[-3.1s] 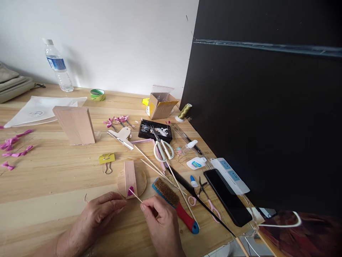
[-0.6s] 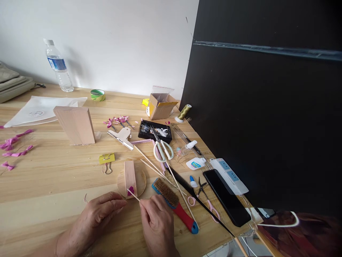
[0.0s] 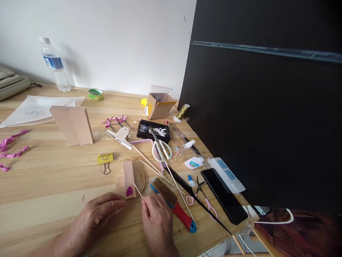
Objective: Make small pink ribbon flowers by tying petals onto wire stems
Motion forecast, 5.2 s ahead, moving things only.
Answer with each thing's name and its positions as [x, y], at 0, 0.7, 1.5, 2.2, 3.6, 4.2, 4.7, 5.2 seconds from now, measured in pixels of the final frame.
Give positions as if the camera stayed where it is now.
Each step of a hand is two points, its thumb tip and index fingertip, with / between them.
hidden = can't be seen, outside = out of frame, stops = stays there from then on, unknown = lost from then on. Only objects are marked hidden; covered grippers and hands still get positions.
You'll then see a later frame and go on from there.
thin wooden stick: [139, 192] [135, 198] [133, 198] [133, 201] [138, 195] [133, 199] [134, 198] [135, 195]
right hand: [150, 197]/[143, 213] [141, 205]/[139, 212] [145, 204]/[139, 217] [144, 207]/[139, 219] [149, 202]/[142, 215] [140, 206]/[138, 216] [145, 202]/[139, 216] [148, 198]/[142, 214]

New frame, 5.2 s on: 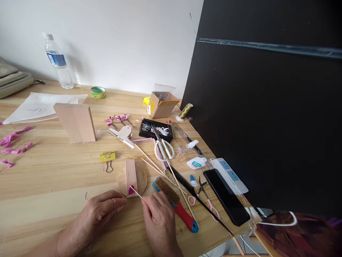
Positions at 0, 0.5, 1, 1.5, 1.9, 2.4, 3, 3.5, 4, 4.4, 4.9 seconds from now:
right hand: [150, 197]/[144, 212] [149, 195]/[143, 211] [148, 201]/[142, 216] [146, 207]/[140, 221] [150, 203]/[144, 217] [152, 200]/[145, 217] [142, 203]/[141, 211] [150, 197]/[144, 212] [147, 198]/[142, 212] [151, 196]/[145, 210] [149, 198]/[145, 212]

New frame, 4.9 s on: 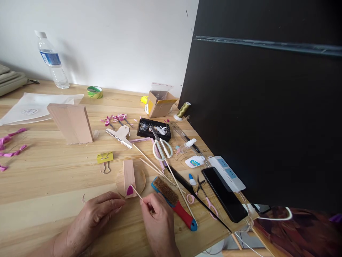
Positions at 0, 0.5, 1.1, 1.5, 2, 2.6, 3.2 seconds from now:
left hand: [118, 206]/[127, 206] [119, 206]/[127, 206] [119, 205]/[128, 207] [118, 206]/[128, 207] [119, 206]/[129, 206] [122, 200]/[130, 200] [126, 192]/[135, 189]

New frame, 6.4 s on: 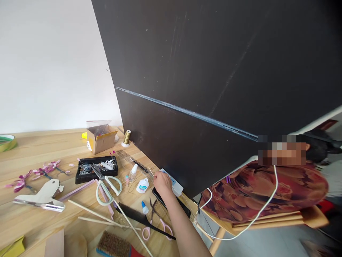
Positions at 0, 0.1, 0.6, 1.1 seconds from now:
thin wooden stick: [152, 173] [152, 172] [151, 176] [68, 217]
right hand: [153, 176]/[155, 174] [152, 176]/[154, 174] [154, 177]/[155, 179] [81, 221]/[79, 222]

